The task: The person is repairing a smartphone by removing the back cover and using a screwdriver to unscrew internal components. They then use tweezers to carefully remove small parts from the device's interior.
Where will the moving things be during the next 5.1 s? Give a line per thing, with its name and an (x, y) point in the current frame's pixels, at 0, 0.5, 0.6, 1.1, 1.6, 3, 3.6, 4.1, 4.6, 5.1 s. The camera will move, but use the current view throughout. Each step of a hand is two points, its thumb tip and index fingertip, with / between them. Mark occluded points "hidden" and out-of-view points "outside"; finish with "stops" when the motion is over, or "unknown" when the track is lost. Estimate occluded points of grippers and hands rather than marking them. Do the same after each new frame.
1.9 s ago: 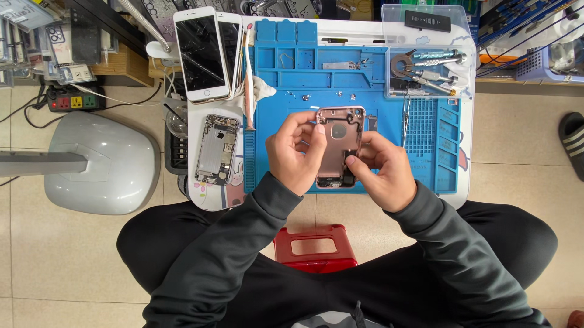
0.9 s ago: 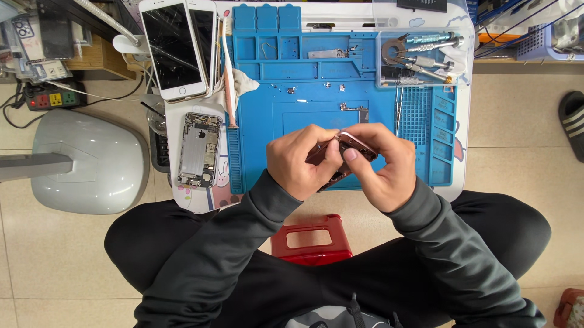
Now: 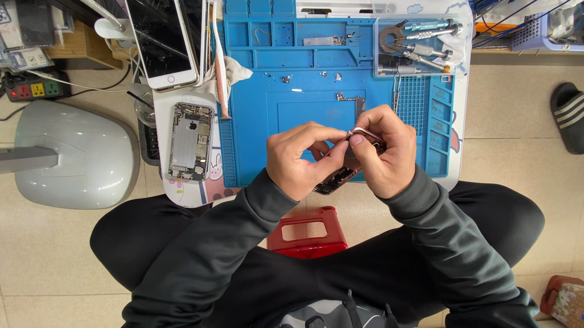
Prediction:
rose gold phone housing: (349, 161) (348, 161) (345, 159) (345, 160) (344, 158) (342, 157) (341, 155) (340, 156) (341, 161) (337, 164)
left hand: (348, 142)/(344, 134) (346, 142)/(347, 135) (344, 140)/(345, 133) (347, 144)/(349, 139) (347, 143)/(350, 140) (344, 136)/(348, 134) (343, 136)/(346, 134) (344, 137)/(346, 134) (356, 155)/(356, 149) (351, 159)/(349, 157)
right hand: (352, 134)/(354, 136) (356, 133)/(358, 135) (353, 133)/(350, 142) (361, 135)/(360, 147) (360, 135)/(359, 147) (359, 132)/(357, 144) (358, 132)/(356, 143) (356, 133)/(356, 144) (361, 148)/(360, 156) (362, 150)/(356, 159)

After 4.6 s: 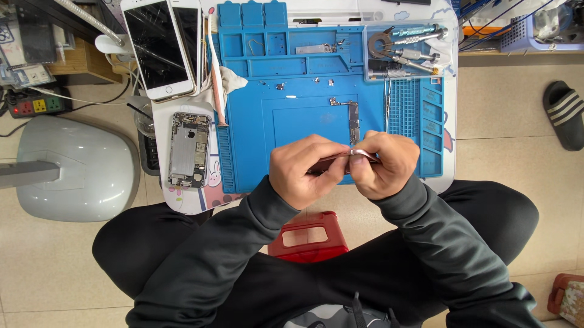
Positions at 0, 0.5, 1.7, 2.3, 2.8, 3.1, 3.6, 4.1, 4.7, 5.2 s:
rose gold phone housing: (334, 162) (330, 165) (312, 145) (310, 146) (310, 148) (316, 151) (322, 156) (317, 147) (306, 133) (306, 142)
left hand: (348, 155)/(347, 150) (343, 159)/(341, 157) (334, 159)/(335, 164) (332, 158)/(338, 162) (330, 157)/(335, 158) (327, 160)/(335, 160) (317, 134)/(314, 120) (298, 130)/(301, 123) (277, 130)/(280, 121) (277, 136)/(280, 126)
right hand: (353, 149)/(353, 157) (354, 151)/(349, 160) (342, 155)/(338, 149) (344, 150)/(336, 146) (343, 148)/(332, 147) (339, 149)/(333, 149) (345, 126)/(334, 112) (332, 142)/(330, 130) (324, 138)/(323, 120) (323, 126)/(314, 121)

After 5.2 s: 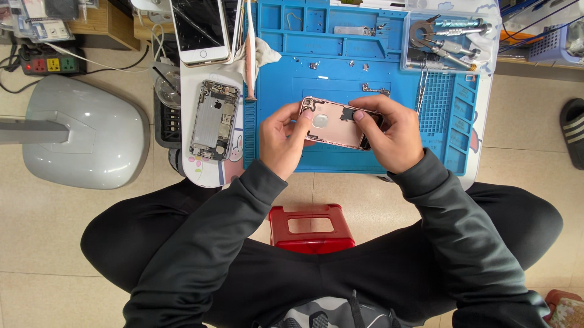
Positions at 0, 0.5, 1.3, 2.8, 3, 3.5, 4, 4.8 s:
rose gold phone housing: (339, 124) (343, 125) (349, 118) (343, 104) (344, 104) stops
metal tweezers: (422, 95) (422, 95) (422, 95) (422, 95) (422, 95) (489, 112) (461, 119) (448, 114)
right hand: (360, 109)/(352, 102) (366, 111)/(359, 104) (367, 104)/(359, 102) (439, 95)/(418, 90) (428, 92)/(419, 90) (456, 105)/(453, 96) (442, 113)/(445, 106) (435, 111)/(437, 107)

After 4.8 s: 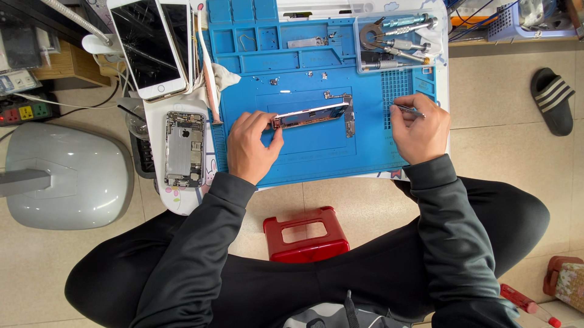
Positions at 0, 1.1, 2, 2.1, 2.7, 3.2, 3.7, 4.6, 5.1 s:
metal tweezers: (408, 109) (407, 108) (404, 112) (388, 127) (295, 139) (291, 140) stops
right hand: (396, 107)/(397, 104) (395, 104)/(396, 101) (392, 106)/(389, 103) (372, 118)/(370, 114) (292, 132)/(288, 128) stops

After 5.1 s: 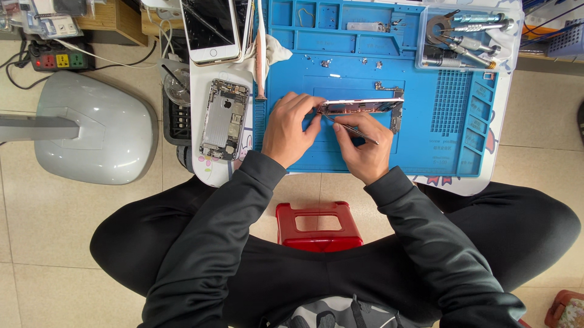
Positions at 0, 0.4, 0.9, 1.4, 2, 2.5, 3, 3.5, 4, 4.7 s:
rose gold phone housing: (359, 107) (360, 105) (360, 106) (360, 106) (360, 107) (359, 106) (358, 105) (357, 108) (350, 106) (344, 107)
metal tweezers: (350, 129) (366, 139) (502, 85) (443, 95) (435, 94) stops
silver precision screwdriver: (474, 45) (474, 45) (474, 45) (474, 45) (474, 45) (480, 44) (502, 35) (371, 108) (345, 109) (343, 99)
left hand: (317, 114)/(324, 104) (316, 113)/(325, 102) (318, 114)/(323, 101) (317, 114)/(323, 105) (316, 115)/(324, 105) (318, 114)/(322, 102) (318, 113)/(322, 100) (315, 116)/(324, 85) (318, 114)/(329, 83) (316, 112)/(330, 88)
right hand: (339, 120)/(335, 118) (343, 129)/(346, 127) (502, 109)/(503, 74) (439, 95)/(432, 91) (473, 81)/(469, 83) (475, 44)/(479, 34) (488, 39)/(494, 27) (359, 102)/(360, 104) (341, 102)/(343, 105) (335, 94)/(339, 98)

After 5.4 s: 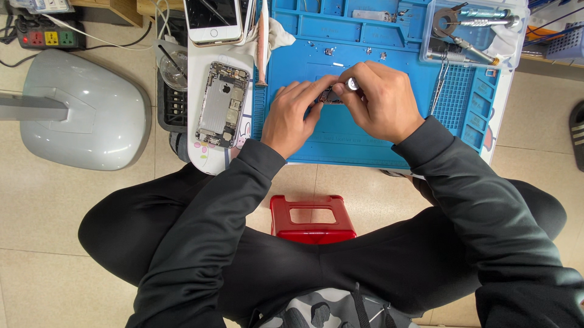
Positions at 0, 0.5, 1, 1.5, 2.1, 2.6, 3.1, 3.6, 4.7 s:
rose gold phone housing: (347, 97) (343, 98) (339, 98) (338, 98) (338, 98) (339, 100) (348, 98) (366, 99) (359, 89)
silver precision screwdriver: (347, 87) (340, 84) (329, 89) hidden hidden hidden hidden (451, 52) (478, 39)
left hand: (318, 100)/(334, 75) (318, 102)/(331, 79) (317, 102)/(328, 85) (317, 100)/(320, 101) (318, 100)/(321, 98) (318, 100)/(327, 89) (319, 99)/(328, 86) (322, 102)/(337, 80) (326, 91)/(332, 82)
right hand: (340, 83)/(343, 86) (326, 85)/(329, 77) (327, 79)/(327, 78) (326, 76)/(324, 80) (319, 79)/(324, 74) (324, 80)/(321, 77) (325, 80)/(322, 73) (466, 42)/(458, 36) (492, 43)/(486, 33)

